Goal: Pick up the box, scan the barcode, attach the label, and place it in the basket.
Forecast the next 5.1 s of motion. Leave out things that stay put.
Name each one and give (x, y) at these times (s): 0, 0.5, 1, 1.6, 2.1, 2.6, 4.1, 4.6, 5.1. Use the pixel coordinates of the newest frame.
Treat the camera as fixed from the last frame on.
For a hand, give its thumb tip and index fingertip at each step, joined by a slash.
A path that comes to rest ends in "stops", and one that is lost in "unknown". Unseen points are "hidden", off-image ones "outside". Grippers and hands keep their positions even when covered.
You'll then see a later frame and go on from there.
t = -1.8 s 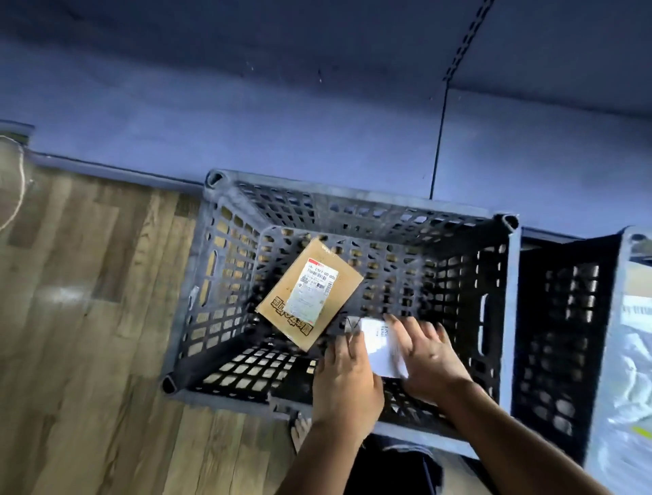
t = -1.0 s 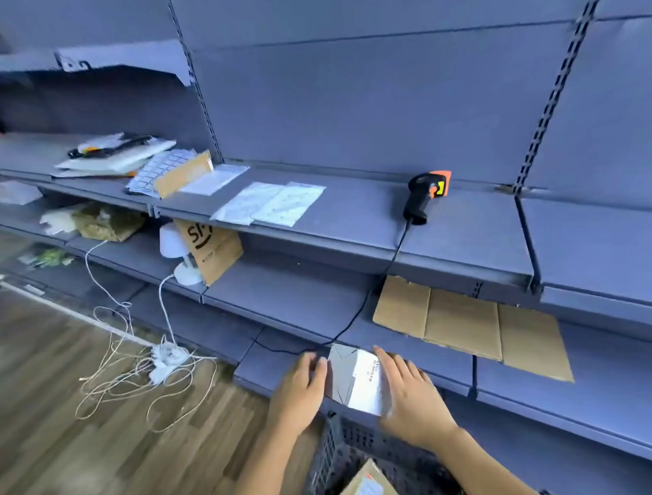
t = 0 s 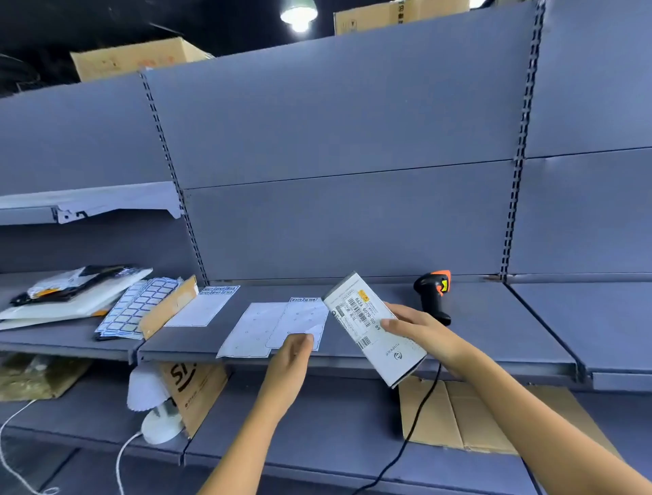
small white box: (375, 330) (356, 294) (366, 289) (362, 280) (358, 275) (358, 274) (375, 282) stops
black and orange barcode scanner: (433, 294) (433, 294) (433, 294) (430, 285) (346, 280) (345, 279) (402, 285) stops
left hand: (310, 332)/(315, 339) (308, 266)/(320, 265) (341, 268)/(348, 265) (339, 272)/(340, 270) (338, 271)/(336, 264) (338, 271)/(336, 264) (314, 308)/(313, 291) (310, 302)/(312, 289) (306, 296)/(307, 288)
right hand: (381, 325)/(367, 309) (358, 282)/(352, 286) (375, 269)/(376, 279) (425, 301)/(437, 293) (341, 291)/(349, 276) (341, 289)/(348, 280) (397, 311)/(385, 278) (314, 295)/(334, 289) (310, 298)/(320, 297)

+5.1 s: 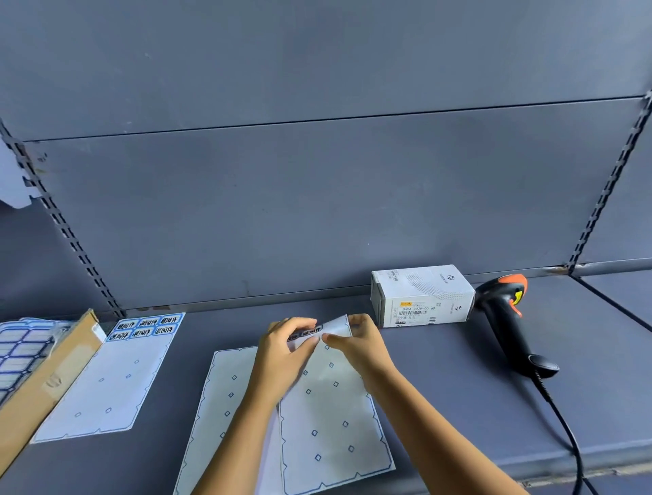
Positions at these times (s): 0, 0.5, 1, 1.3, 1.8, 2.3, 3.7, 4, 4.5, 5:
blue-bordered sticker label: (311, 331) (304, 337) (302, 328) (291, 320) (341, 341) (368, 338) (467, 292) (464, 294) (462, 300) (462, 305)
white label backing sheet: (331, 408) (330, 412) (331, 410) (329, 413) (341, 376) stops
left hand: (317, 336)/(317, 322) (312, 338)/(317, 335) (292, 326)/(297, 334) (279, 317)/(282, 324) (338, 330)/(322, 341) (362, 336)/(343, 342) (426, 289)/(419, 261) (426, 290)/(418, 263) (412, 296)/(415, 270) (408, 300)/(415, 275)
right hand: (322, 336)/(334, 328) (324, 338)/(328, 346) (330, 344)/(332, 347) (331, 342)/(335, 333) (343, 328)/(343, 344) (362, 338)/(371, 350) (476, 289)/(475, 292) (464, 288)/(478, 293) (450, 298)/(461, 282) (453, 308)/(458, 263)

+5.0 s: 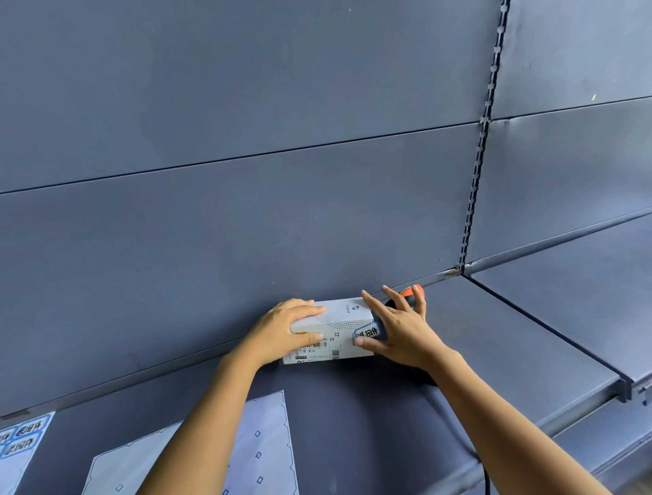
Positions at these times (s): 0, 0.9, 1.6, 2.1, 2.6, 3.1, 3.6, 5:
small white box: (330, 331) (322, 338) (632, 372) outside hidden hidden hidden outside
blue-bordered sticker label: (367, 333) (351, 344) outside outside hidden hidden hidden outside
left hand: (320, 335)/(324, 306) (313, 335)/(313, 299) (493, 397)/(516, 400) outside unknown
right hand: (359, 339)/(363, 286) (347, 351)/(349, 290) outside unknown

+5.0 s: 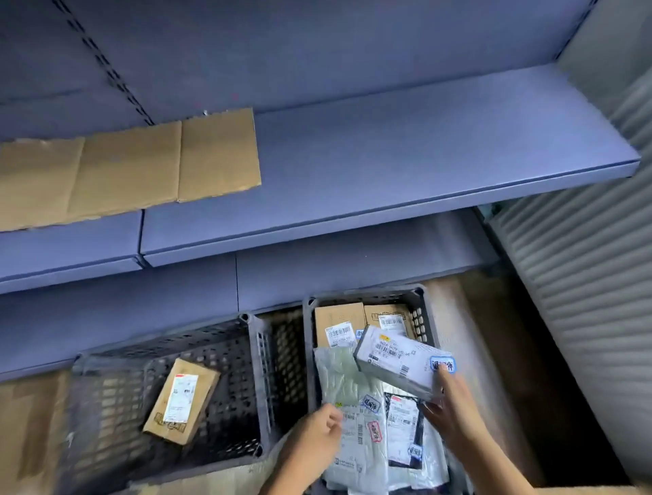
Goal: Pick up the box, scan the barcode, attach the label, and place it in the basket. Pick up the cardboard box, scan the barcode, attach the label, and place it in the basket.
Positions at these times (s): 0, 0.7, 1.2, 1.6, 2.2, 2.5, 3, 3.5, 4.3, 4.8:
small white box: (404, 363) (399, 327) (404, 322) (404, 322) (404, 322) (404, 322) (404, 322) (404, 322) (404, 322) hidden
brown cardboard box: (181, 400) (181, 400) (181, 400) (181, 400) (181, 400) (182, 400) (175, 394) (169, 394) (78, 413) outside
blue-bordered sticker label: (442, 364) (416, 340) (402, 339) hidden hidden hidden hidden hidden hidden hidden
left hand: (337, 419)/(346, 419) (361, 416)/(360, 391) (297, 401)/(291, 368) (163, 442)/(161, 410) (147, 422)/(145, 400) (151, 422)/(146, 405) (165, 426)/(161, 408) (158, 419)/(162, 409) (28, 486)/(29, 451) outside
right hand: (433, 367)/(424, 372) (407, 340)/(401, 344) (362, 364)/(381, 363) (210, 405)/(234, 384) (167, 412)/(197, 413) (179, 415)/(207, 416) (183, 401)/(208, 400) (174, 385)/(193, 390) (56, 408)/(102, 384) unknown

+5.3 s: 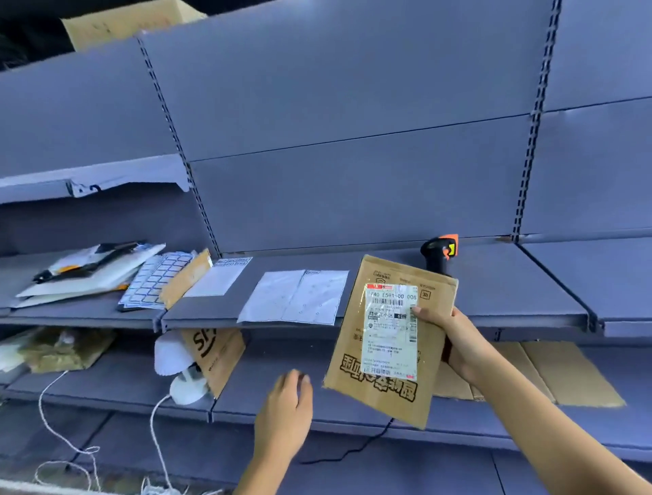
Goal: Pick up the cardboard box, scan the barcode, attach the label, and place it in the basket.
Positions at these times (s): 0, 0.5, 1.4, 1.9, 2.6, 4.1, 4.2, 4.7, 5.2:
brown cardboard box: (391, 338) (393, 271) (377, 233) (369, 232) (368, 233) (369, 215) (371, 216) (387, 261) (384, 264)
black and orange barcode scanner: (440, 255) (440, 255) (440, 255) (433, 250) (355, 216) (424, 239) (424, 239) (424, 239) (425, 247)
left hand: (305, 372)/(307, 387) (324, 297)/(329, 315) (365, 262)/(354, 245) (361, 256)/(350, 240) (362, 259)/(356, 248) (359, 246)/(355, 233) (357, 239)/(357, 236) (323, 278)/(327, 267) (322, 281)/(327, 268)
right hand: (410, 309)/(406, 300) (408, 243)/(407, 242) (388, 200)/(392, 208) (431, 266)/(449, 252) (355, 220)/(365, 221) (377, 216)/(389, 209) (383, 215)/(386, 212) (399, 252)/(394, 257) (396, 257)/(412, 255)

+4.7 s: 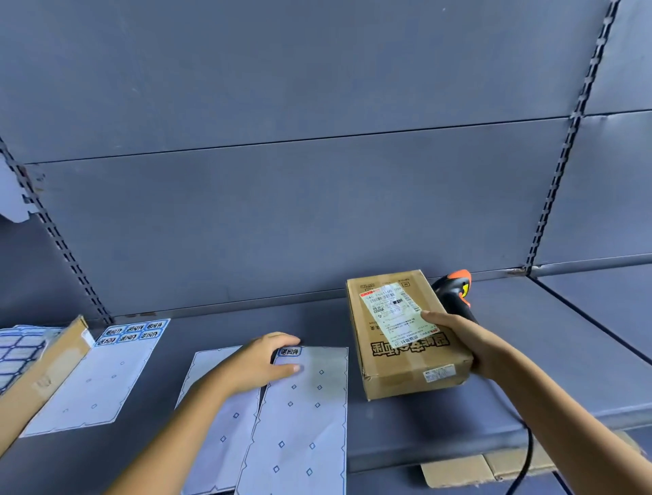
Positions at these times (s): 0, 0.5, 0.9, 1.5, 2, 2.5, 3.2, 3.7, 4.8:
blue-bordered sticker label: (289, 351) (289, 351) (291, 333) (294, 303) (298, 301) (296, 299) (304, 301) (309, 306) (406, 290)
white label backing sheet: (300, 421) (299, 424) (286, 412) (288, 372) (293, 362) (300, 358) (286, 359) stops
left hand: (301, 364)/(303, 338) (298, 367)/(303, 338) (291, 346)/(300, 341) (306, 310)/(307, 301) (302, 310)/(304, 309) (295, 301)/(295, 310) (298, 300)/(294, 309) (295, 301)/(298, 311) (386, 326)/(369, 295)
right hand: (420, 315)/(411, 322) (411, 319)/(428, 311) (302, 330)/(309, 304) (307, 310)/(312, 297) (308, 309)/(311, 300) (312, 311)/(307, 300) (308, 295)/(314, 313) (309, 301)/(312, 313) (426, 292)/(429, 300)

